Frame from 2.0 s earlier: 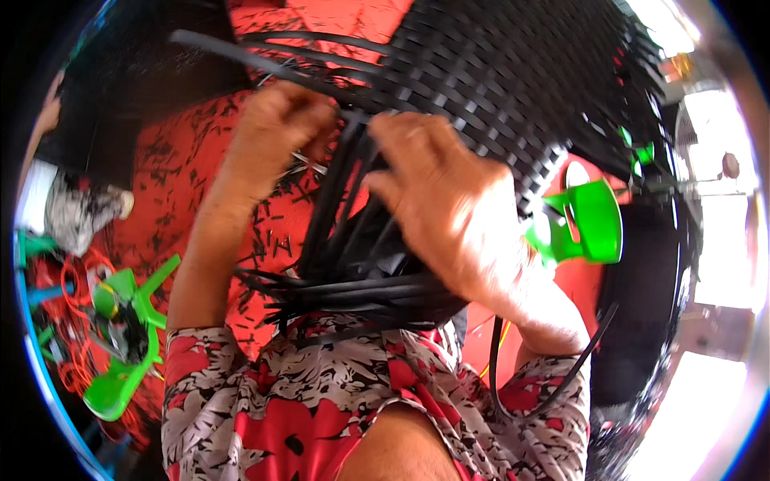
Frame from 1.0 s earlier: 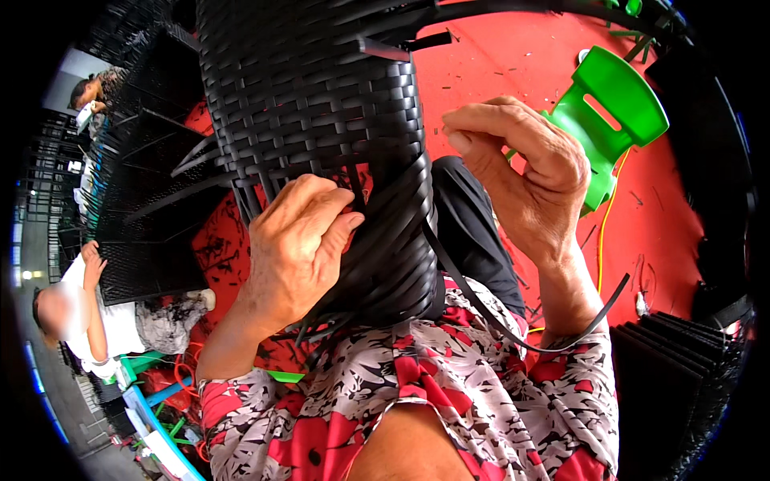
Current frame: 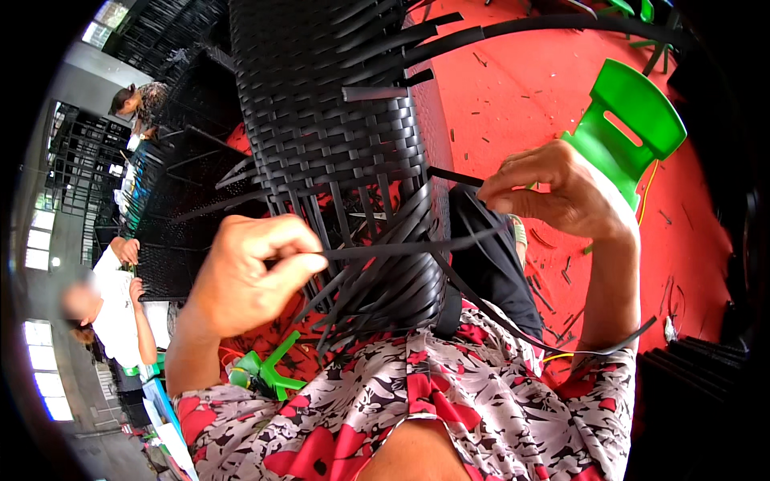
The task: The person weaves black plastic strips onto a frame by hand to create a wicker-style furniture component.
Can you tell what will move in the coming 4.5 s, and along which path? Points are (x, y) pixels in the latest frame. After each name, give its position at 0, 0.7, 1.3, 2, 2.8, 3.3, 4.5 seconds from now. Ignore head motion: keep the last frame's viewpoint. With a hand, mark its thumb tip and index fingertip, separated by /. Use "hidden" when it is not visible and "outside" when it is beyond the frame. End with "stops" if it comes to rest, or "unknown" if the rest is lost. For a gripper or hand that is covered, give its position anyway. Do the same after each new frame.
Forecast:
black plastic weaving strip: (415, 248) (377, 248) (459, 239) (523, 202) (507, 185) (503, 185) (543, 147)
left hand: (316, 264)/(307, 264) (230, 259)/(219, 252) (397, 259)/(383, 252) (396, 254)/(392, 240) (360, 220)/(347, 192) (358, 193)/(333, 192) (395, 219)/(376, 212)
right hand: (494, 206)/(483, 185) (495, 236)/(470, 209) (483, 255)/(476, 199) (478, 261)/(464, 239) (460, 228)/(456, 213) (442, 230)/(440, 213) (441, 204)/(436, 200)

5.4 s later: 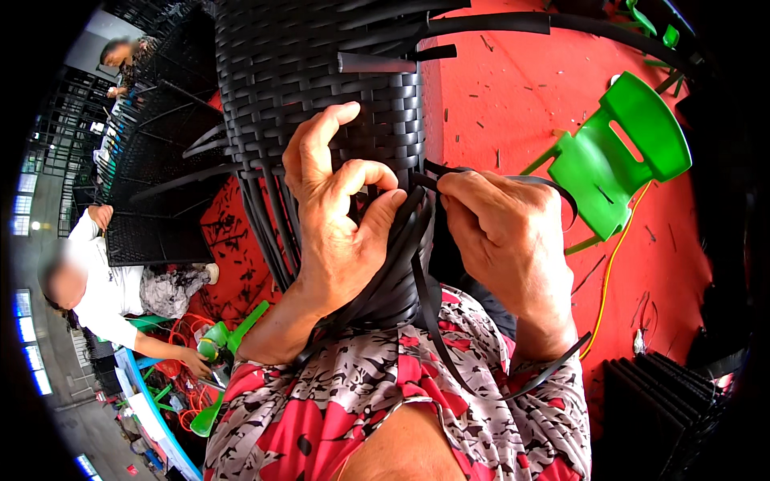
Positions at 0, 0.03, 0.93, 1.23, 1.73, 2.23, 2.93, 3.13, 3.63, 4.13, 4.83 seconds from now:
black plastic weaving strip: (547, 184) (548, 181) (466, 173) (563, 146) (376, 188) (364, 206) (480, 173) (466, 178) (283, 186) (293, 186) (282, 184)
left hand: (400, 192)/(383, 192) (399, 192)/(383, 192) (391, 195)/(387, 178) (374, 199)/(365, 196) (319, 208)/(311, 199) (359, 194)/(352, 194) (329, 193)/(325, 183) (312, 201)/(306, 197) (283, 199)/(263, 193) (300, 189)/(282, 186) (289, 193)/(282, 195)
right hand: (456, 202)/(453, 193) (455, 201)/(451, 192) (436, 183)/(444, 172) (451, 194)/(449, 179) (421, 210)/(400, 184) (402, 208)/(393, 194) (356, 195)/(357, 184) (336, 200)/(328, 183) (313, 182)/(312, 173) (321, 179)/(320, 173) (307, 177)/(307, 172)

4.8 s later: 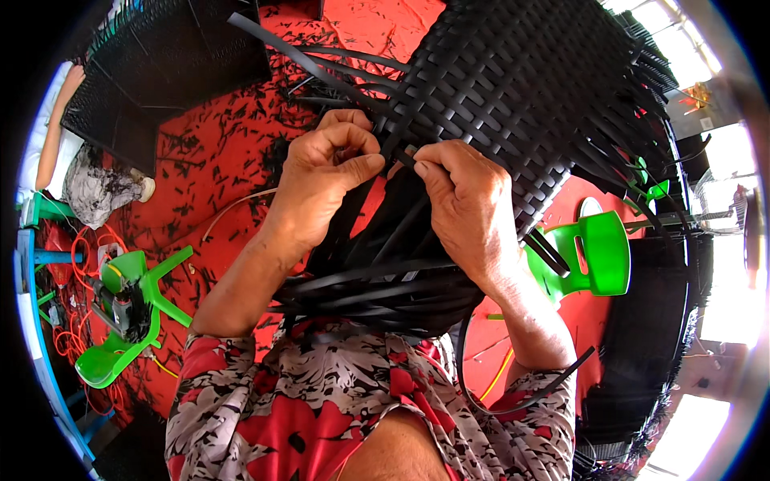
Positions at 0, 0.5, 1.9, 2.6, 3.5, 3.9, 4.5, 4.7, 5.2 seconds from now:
black plastic weaving strip: (403, 156) (375, 108) (301, 72) (421, 100) hidden hidden hidden hidden hidden
black plastic weaving strip: hidden hidden hidden (475, 244) (538, 235) (542, 260) (544, 258) (534, 259) (537, 238)
left hand: (380, 164)/(374, 162) (341, 126)/(349, 112) (364, 78)/(364, 85) (482, 245)/(479, 234) (490, 163)/(468, 157) (513, 240)/(519, 238) (447, 287)/(464, 286) (477, 283)/(502, 255) (450, 298)/(470, 240)
right hand: (424, 166)/(426, 162) (383, 162)/(394, 141) (514, 215)/(542, 220) (510, 250)/(507, 240) (578, 250)/(571, 230) (556, 286)/(549, 271) (483, 302)/(489, 278) (484, 295)/(492, 268) (486, 232)/(484, 229)

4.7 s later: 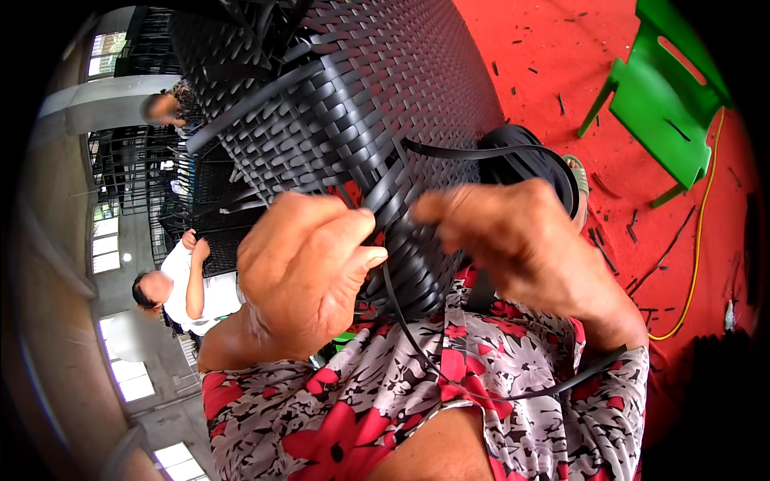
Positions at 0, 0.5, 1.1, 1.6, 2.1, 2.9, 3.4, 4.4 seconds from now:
black plastic weaving strip: (517, 150) (502, 122) (503, 71) (499, 48) (409, 162) (315, 199) (307, 243) (456, 185)
left hand: (387, 252)/(367, 223) (406, 266)/(379, 212) (406, 270)/(380, 216) (403, 264)/(384, 212) (395, 243)/(386, 214) (244, 241)/(252, 239) (212, 255)/(221, 231) (430, 183)/(419, 161)
right hand: (473, 236)/(433, 213) (413, 182)/(418, 176) (397, 173)/(398, 165) (413, 157)/(401, 149) (423, 156)/(396, 136) (472, 236)/(452, 161) (282, 227)/(301, 209) (538, 231)/(560, 247)

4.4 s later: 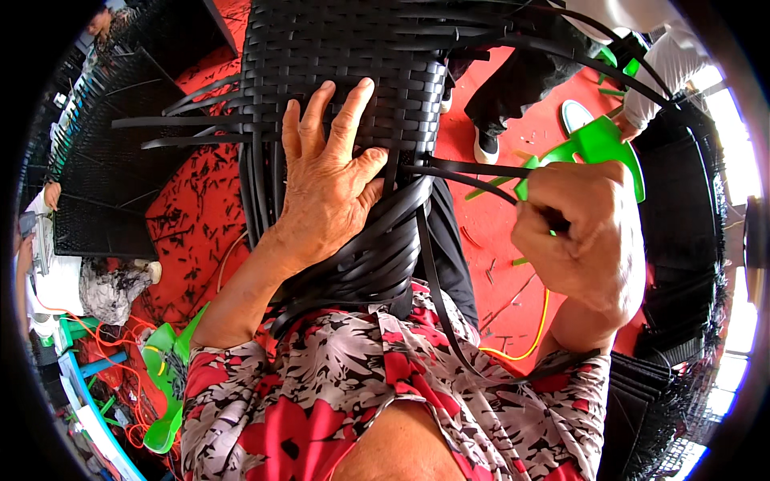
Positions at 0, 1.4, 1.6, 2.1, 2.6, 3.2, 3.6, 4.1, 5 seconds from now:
black plastic weaving strip: (475, 174) (377, 183) (361, 178) (340, 170) (310, 154) (309, 144) (295, 143) (296, 135) (212, 107)
left hand: (374, 183)/(378, 158) (337, 180)/(335, 167) (333, 182)/(324, 181) (287, 181)/(284, 163) (270, 184)/(269, 175) (277, 161)/(265, 157) (266, 152)/(268, 158) (265, 130)/(269, 136) (143, 76)/(143, 74)
right hand: (541, 215)/(564, 222) (383, 187)/(390, 184) (377, 180)/(372, 166) (338, 179)/(340, 164) (307, 168)/(301, 153) (302, 162)/(312, 149) (288, 155)/(298, 142) (282, 146)/(287, 130) (492, 140)/(491, 124)

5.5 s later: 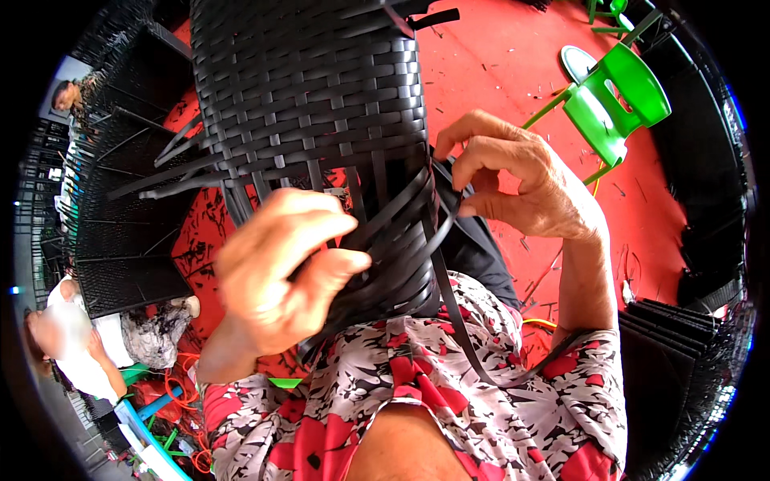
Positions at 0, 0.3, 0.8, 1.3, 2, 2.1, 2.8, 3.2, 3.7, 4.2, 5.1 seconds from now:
black plastic weaving strip: (436, 238) (405, 216) (297, 215) (444, 164) (445, 217) (452, 205) (404, 178) (486, 157) (511, 130) (490, 163) (510, 150)
left hand: (366, 259)/(333, 225) (375, 280)/(348, 265) (283, 228)/(280, 233) (333, 256)/(319, 202) (328, 275)/(322, 255) (325, 261)/(321, 249) (361, 236)/(359, 206) (376, 243)/(379, 223) (364, 198)/(373, 171) (361, 264)/(340, 254) (348, 200)/(341, 184)
right hand: (458, 209)/(464, 188) (454, 185)/(433, 160) (364, 214)/(376, 182) (499, 180)/(499, 169) (499, 198)/(493, 172) (497, 196)/(491, 165) (437, 190)/(441, 182) (461, 198)/(458, 192) (429, 180)/(434, 170) (371, 242)/(362, 212) (382, 194)/(383, 197)

